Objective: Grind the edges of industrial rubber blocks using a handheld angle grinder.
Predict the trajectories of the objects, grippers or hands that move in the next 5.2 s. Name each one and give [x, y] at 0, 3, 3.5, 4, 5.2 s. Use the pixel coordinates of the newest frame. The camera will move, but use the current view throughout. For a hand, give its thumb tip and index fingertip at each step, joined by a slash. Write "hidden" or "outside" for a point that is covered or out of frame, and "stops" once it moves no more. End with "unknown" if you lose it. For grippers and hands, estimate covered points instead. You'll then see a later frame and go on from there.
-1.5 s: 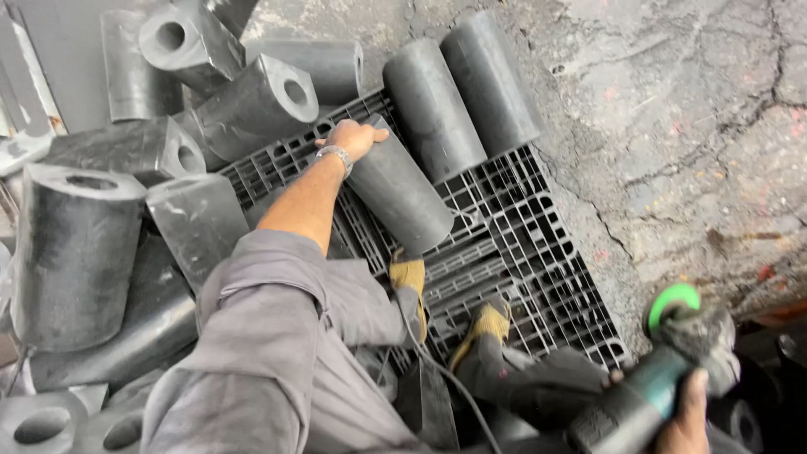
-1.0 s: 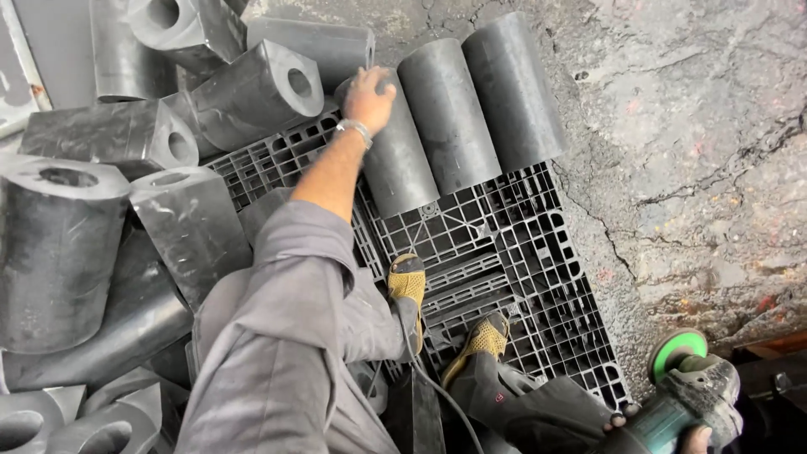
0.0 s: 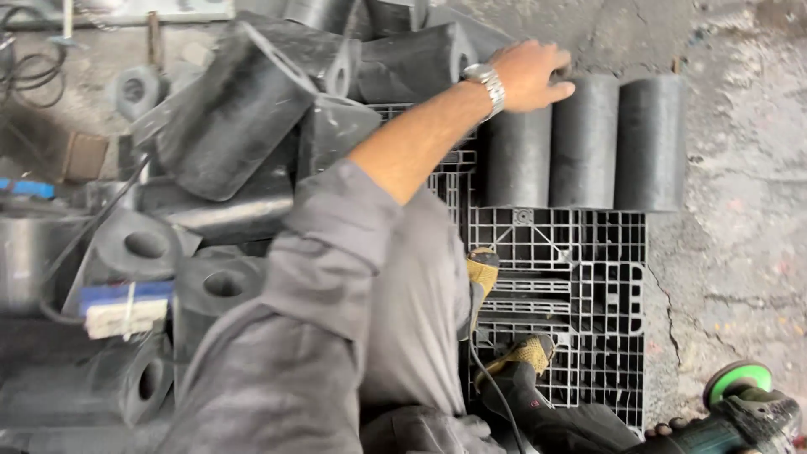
angle grinder with green disc: [738, 422] hidden [662, 369] [664, 378] [638, 270]
D-shaped black rubber block: [235, 111] [589, 263] [576, 281] [603, 265] [617, 222]
left hand: [568, 88]/[553, 75] [621, 275]/[592, 231] [550, 325]/[573, 300] [570, 276]/[590, 272] [619, 288]/[590, 293]

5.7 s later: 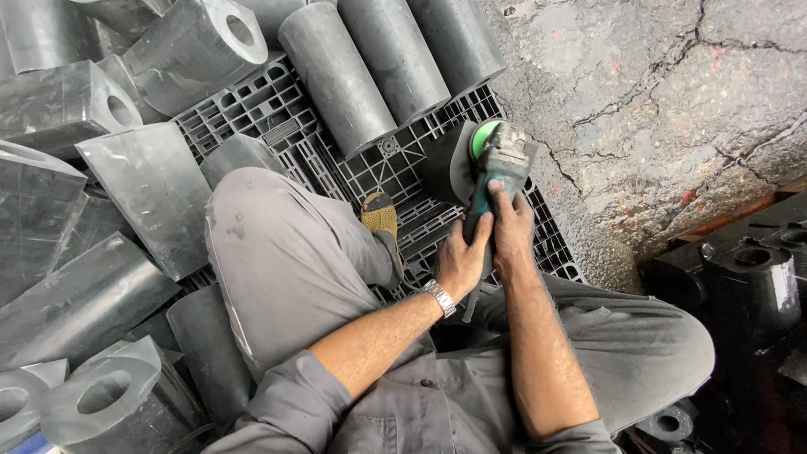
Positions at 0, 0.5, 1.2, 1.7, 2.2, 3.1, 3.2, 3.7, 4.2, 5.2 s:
angle grinder with green disc: [497, 183] [489, 174] [512, 178] [497, 171] [492, 161] [504, 168] [498, 164] [507, 167] [510, 167] [494, 170]
left hand: [489, 219]/[480, 232] [486, 212]/[479, 227] [502, 215]/[492, 231] [488, 209]/[486, 224] [485, 200]/[486, 218] [492, 208]/[490, 225] [489, 204]/[488, 225] [497, 201]/[494, 216] [500, 202]/[496, 221] [487, 213]/[488, 228]
right hand: [497, 184]/[492, 183] [490, 177]/[489, 181] [515, 181]/[506, 185] [496, 176]/[496, 179] [490, 166]/[495, 170] [499, 174]/[501, 176] [494, 169]/[501, 174] [507, 168]/[508, 171] [507, 170]/[510, 175] [487, 178]/[498, 180]

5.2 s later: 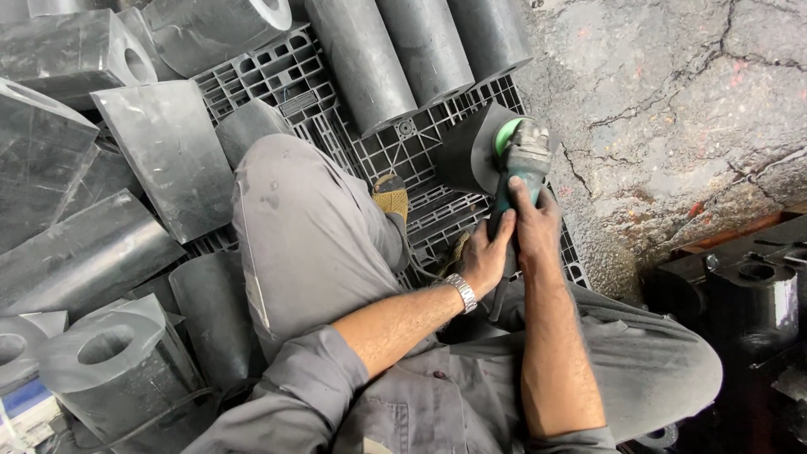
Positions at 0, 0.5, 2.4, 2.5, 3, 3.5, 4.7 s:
angle grinder with green disc: [521, 174] [512, 167] [520, 193] [521, 194] [504, 220] [514, 216] [512, 200]
left hand: [510, 216]/[506, 231] [505, 212]/[509, 225] [507, 218]/[486, 231] [506, 219]/[482, 236] [490, 249]/[473, 253] [501, 238]/[482, 249] [504, 229]/[499, 250]
right hand: [515, 181]/[523, 185] [508, 179]/[528, 182] [532, 219]/[521, 225] [527, 199]/[515, 206] [511, 222]/[500, 230] [516, 216]/[510, 222] [513, 198]/[521, 207]

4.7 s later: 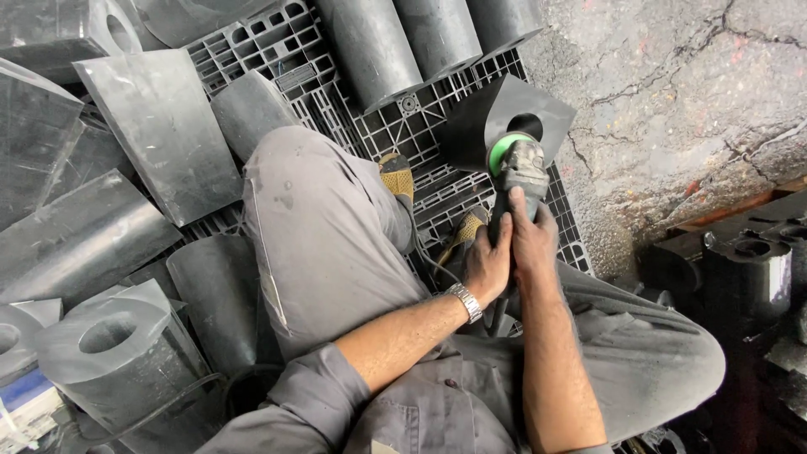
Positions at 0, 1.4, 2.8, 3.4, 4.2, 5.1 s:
angle grinder with green disc: [517, 189] [509, 169] [518, 197] [531, 205] [544, 163] [538, 148]
left hand: [509, 220]/[501, 238] [503, 202]/[491, 222] [510, 228]/[502, 241] [523, 233]/[504, 243] [540, 193]/[521, 211] [530, 177]/[515, 196]
right hand: [521, 189]/[525, 196] [511, 170]/[513, 182] [522, 201]/[523, 206] [536, 208]/[522, 214] [557, 165]/[538, 178] [541, 149]/[529, 161]

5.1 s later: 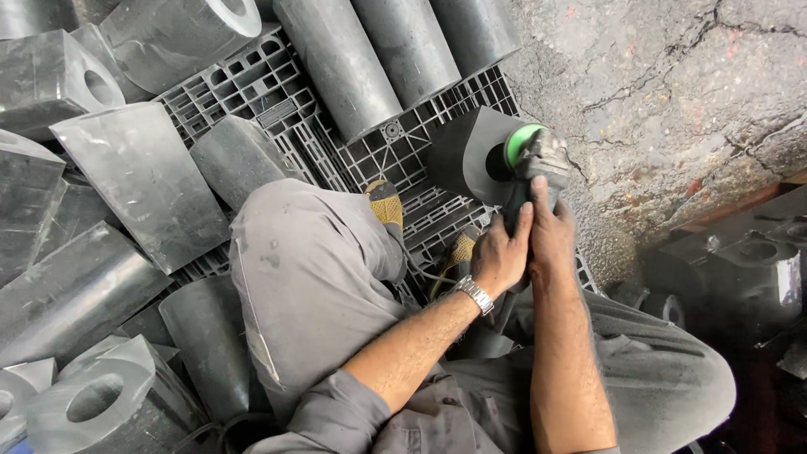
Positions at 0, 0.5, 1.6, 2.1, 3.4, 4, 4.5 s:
angle grinder with green disc: [533, 179] [555, 186] [570, 213] [556, 191] [567, 199] [553, 233] [533, 232]
left hand: [527, 210]/[514, 224] [542, 208]/[525, 226] [557, 241]/[529, 252] [546, 212]/[523, 234] [564, 233]/[540, 246] [550, 266]/[532, 273] [533, 274]/[517, 275]
right hand: [536, 183]/[526, 190] [560, 179]/[545, 189] [586, 212]/[559, 223] [569, 184]/[547, 194] [588, 203]/[560, 210] [575, 238]/[548, 246] [547, 242]/[537, 243]

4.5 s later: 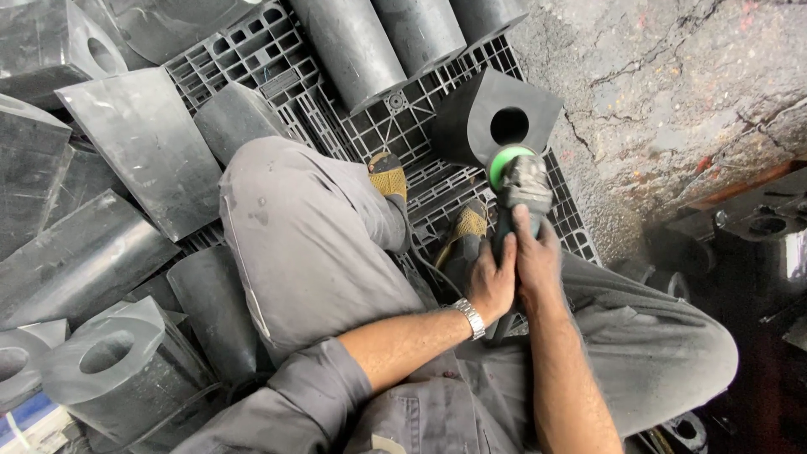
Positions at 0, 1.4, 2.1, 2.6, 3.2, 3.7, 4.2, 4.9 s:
angle grinder with green disc: [518, 202] [506, 196] [494, 162] [512, 141] [509, 146] [493, 138] [581, 234] [611, 253]
left hand: [517, 242]/[504, 248] [502, 235]/[499, 236] [486, 203]/[488, 215] [502, 183]/[498, 194] [508, 180]/[506, 197] [490, 175]/[489, 184] [508, 132]/[482, 93] [458, 103]/[430, 72]
right hand: [529, 210]/[523, 214] [506, 205]/[517, 207] [488, 167]/[495, 175] [508, 148]/[513, 157] [518, 143]/[524, 155] [490, 141]/[502, 149] [632, 217]/[592, 215] [665, 249]/[618, 230]

